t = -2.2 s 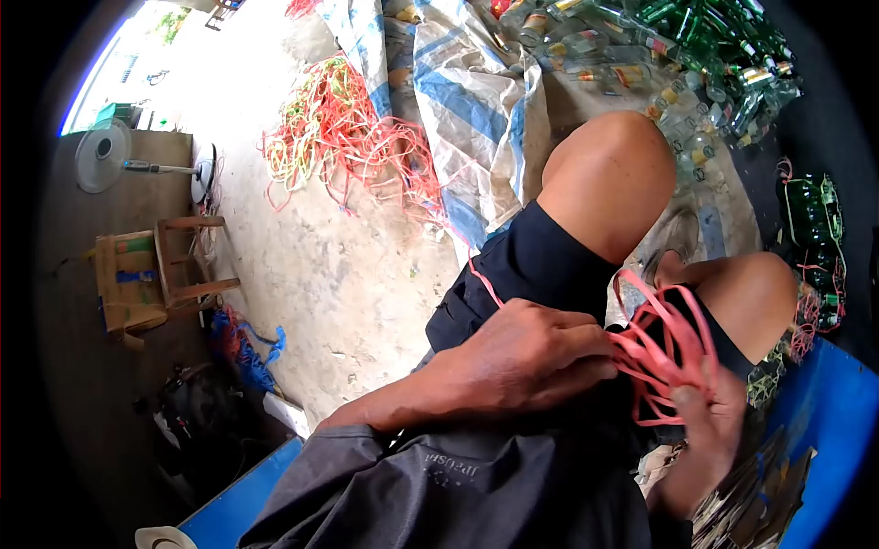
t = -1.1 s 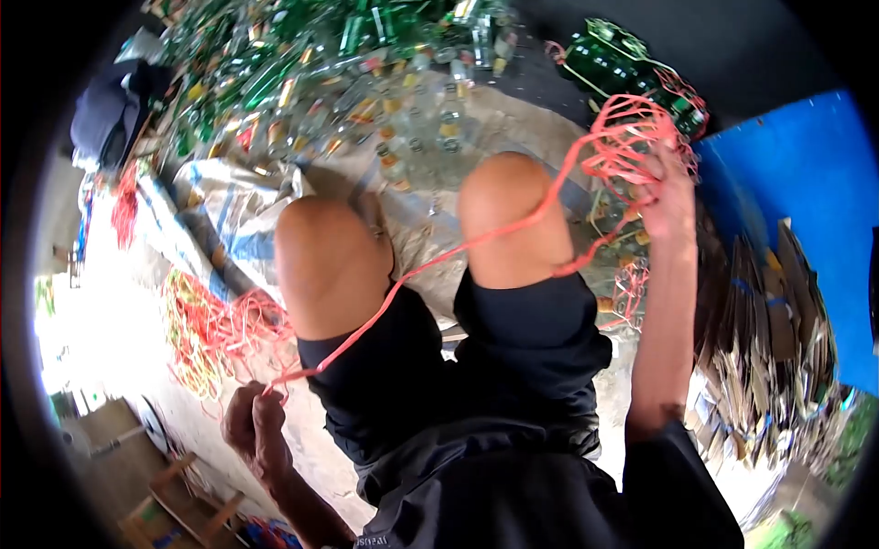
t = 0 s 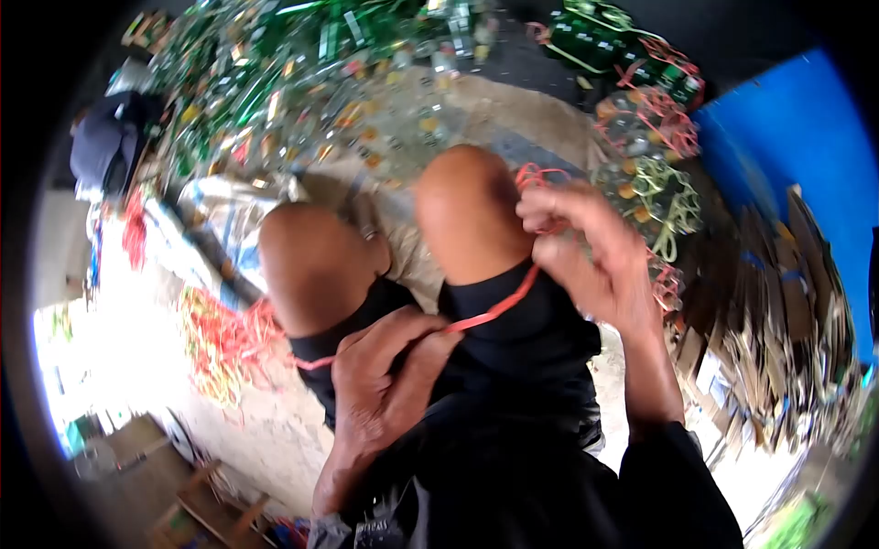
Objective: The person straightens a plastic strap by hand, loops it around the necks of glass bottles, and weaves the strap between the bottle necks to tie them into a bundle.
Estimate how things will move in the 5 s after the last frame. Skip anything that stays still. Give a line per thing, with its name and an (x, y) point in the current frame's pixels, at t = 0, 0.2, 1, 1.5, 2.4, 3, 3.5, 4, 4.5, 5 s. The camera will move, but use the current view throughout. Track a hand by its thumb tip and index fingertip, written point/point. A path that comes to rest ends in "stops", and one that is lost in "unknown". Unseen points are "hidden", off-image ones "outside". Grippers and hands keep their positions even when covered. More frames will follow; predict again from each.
red plastic strap: (511, 299) (470, 357) (369, 318) (331, 330) (346, 341) (392, 392) (457, 338) (517, 307) (467, 266) (457, 277)
left hand: (451, 334)/(448, 328) (432, 357)/(426, 348) (248, 391)/(256, 395) (199, 393)/(208, 411) (304, 390)/(312, 383) (353, 412)/(353, 401) (340, 400)/(340, 395) (343, 377)/(343, 374) (313, 363)/(323, 363) (316, 362)/(334, 367)
right hand: (543, 241)/(534, 196) (477, 341)/(470, 330) (670, 164)/(662, 180) (656, 156)/(651, 171) (345, 367)/(314, 308) (382, 390)/(378, 368) (588, 256)/(577, 242) (690, 203)/(699, 189) (633, 196)/(630, 187) (589, 257)/(589, 226)

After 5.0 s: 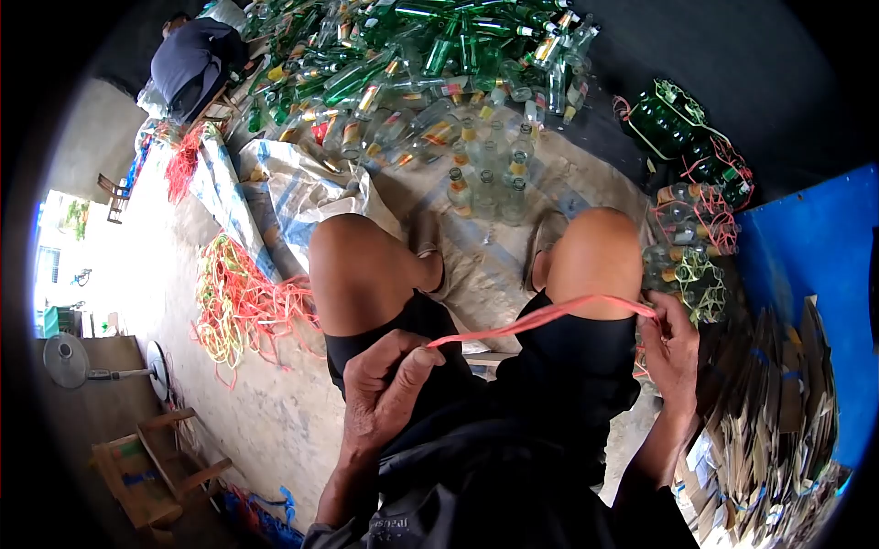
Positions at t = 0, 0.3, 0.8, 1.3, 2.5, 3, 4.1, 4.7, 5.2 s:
red plastic strap: (556, 312) (570, 346) (557, 332) (550, 308) (542, 308) (543, 307) (542, 307) (541, 300) (528, 296)
left hand: (428, 350)/(434, 359) (468, 367)/(465, 370) (497, 326)/(489, 328) (488, 303)/(484, 314) (482, 307)/(482, 322) (484, 305)/(484, 324) (477, 296)/(477, 318) (469, 281)/(472, 302) (473, 287)/(473, 301)
right hand: (645, 323)/(651, 298) (629, 324)/(636, 295) (575, 315)/(589, 301) (575, 322)/(595, 306) (577, 314)/(596, 308) (582, 318)/(598, 310) (577, 318)/(596, 318) (574, 318)/(591, 311) (573, 315)/(587, 309)

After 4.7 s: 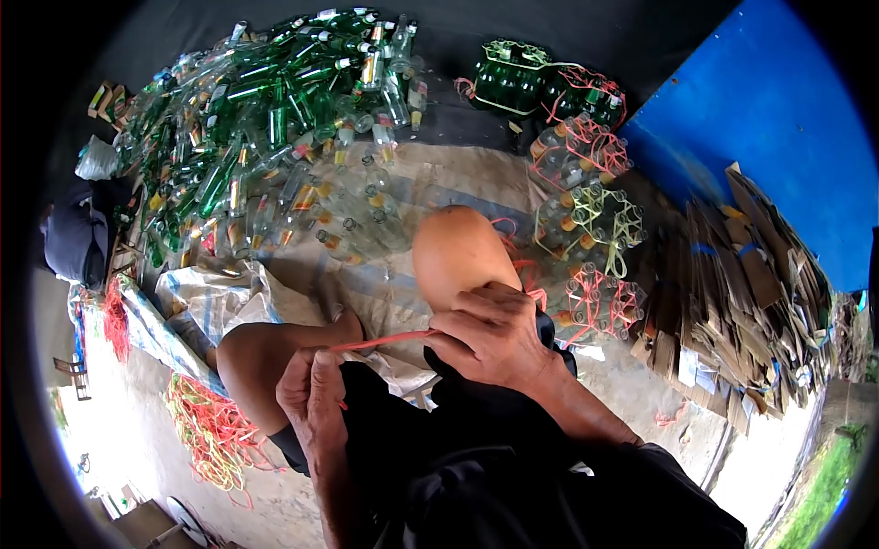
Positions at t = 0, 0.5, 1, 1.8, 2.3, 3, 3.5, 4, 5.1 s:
red plastic strap: (391, 338) (378, 340) (373, 344) (371, 352) (379, 349) (421, 327) (428, 323) (414, 326) (364, 173)
left hand: (321, 352)/(338, 366) (328, 355)/(339, 365) (340, 378)/(351, 380) (329, 376)/(347, 373) (334, 362)/(346, 373) (340, 326)/(356, 339) (349, 311)/(363, 324) (339, 319)/(352, 335) (280, 165)/(284, 178)
right hand: (434, 339)/(442, 326) (432, 335)/(438, 326) (430, 334)/(434, 330) (421, 339)/(433, 333) (437, 349)/(438, 340) (477, 338)/(487, 332) (480, 343)/(488, 336) (466, 342)/(473, 330) (460, 190)/(458, 199)

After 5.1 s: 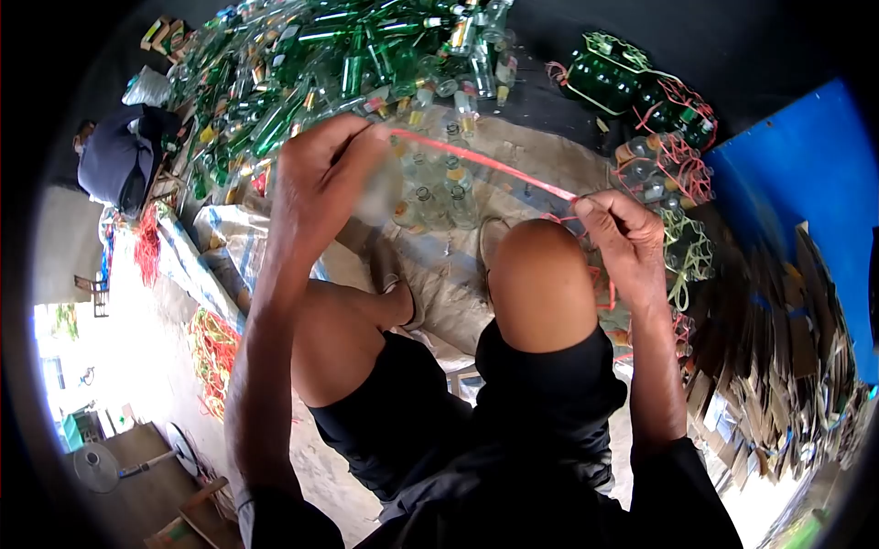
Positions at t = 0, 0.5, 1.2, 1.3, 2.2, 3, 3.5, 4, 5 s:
red plastic strap: (483, 161) (437, 113) (449, 141) (451, 147) (520, 223) (535, 214) stops
left hand: (380, 128)/(380, 143) (368, 101)/(369, 100) (380, 157)/(378, 163) (383, 163)/(380, 169) (395, 185)/(394, 190) (396, 210)/(395, 210) (407, 238)/(406, 244) (429, 243)/(437, 247) (460, 236)/(469, 239)
right hand: (582, 205)/(577, 214) (513, 132)/(515, 143) (473, 138)/(476, 146) (474, 144)/(476, 151) (475, 168)/(477, 173) (482, 190)/(485, 191) (484, 214)/(484, 212) (480, 224)/(485, 225) (493, 237)/(503, 248)

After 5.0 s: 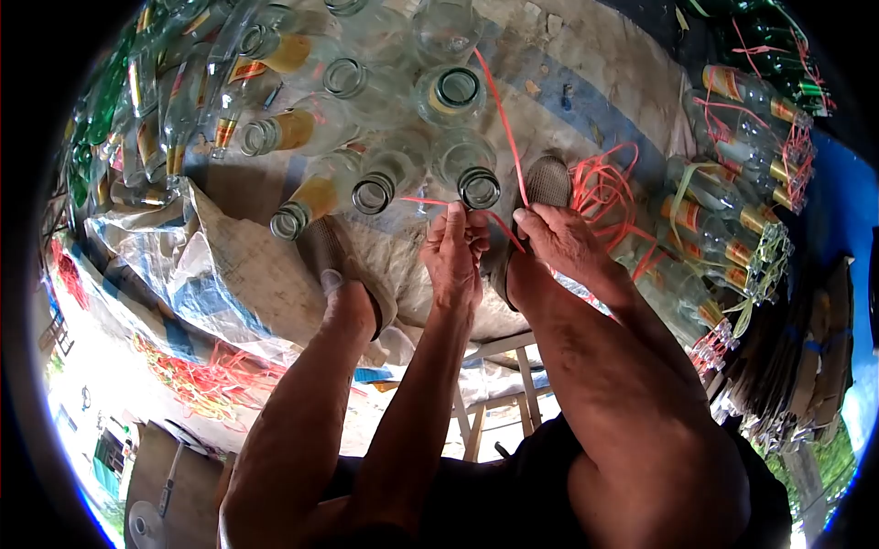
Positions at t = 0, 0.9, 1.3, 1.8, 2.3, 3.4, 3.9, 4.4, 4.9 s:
red plastic strap: (599, 189) (603, 182) (606, 181) (606, 183) (610, 181) (611, 178) stops
left hand: (453, 204)/(469, 206) (481, 189)/(495, 194) (488, 182)/(496, 186) (498, 179)/(495, 177) (500, 172)/(499, 169) (493, 160)/(492, 172) (499, 166)/(495, 176) (470, 175)/(471, 173) (467, 175)/(469, 175)
right hand: (521, 213)/(534, 225) (528, 209)/(535, 199) (516, 190)/(521, 201) (522, 182)/(527, 192) (516, 173)/(524, 176) (501, 161)/(504, 164) (515, 167)/(525, 170) (513, 151)/(516, 149) (511, 157)/(506, 149)

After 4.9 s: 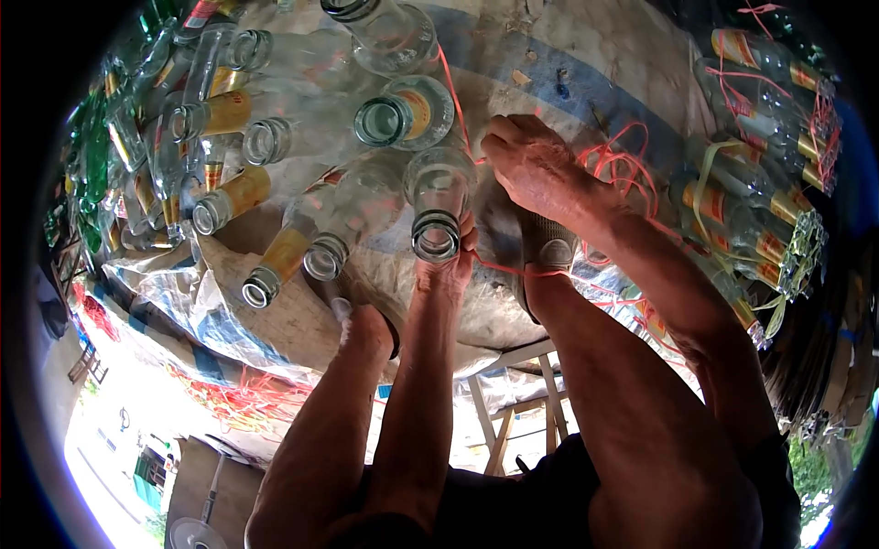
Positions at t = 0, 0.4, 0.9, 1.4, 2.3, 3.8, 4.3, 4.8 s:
left hand: (459, 189)/(462, 187) (445, 198)/(450, 185) (431, 190)/(447, 177) (421, 191)/(441, 184) (444, 192)/(440, 188) (467, 182)/(474, 192) (451, 195)/(465, 205) (459, 198)/(473, 195)
right hand: (504, 162)/(497, 155) (493, 174)/(482, 163) (496, 164)/(489, 160) (497, 162)/(492, 159) (502, 167)/(502, 169) (464, 177)/(468, 180) (463, 179)/(469, 188) (462, 180)/(461, 183)

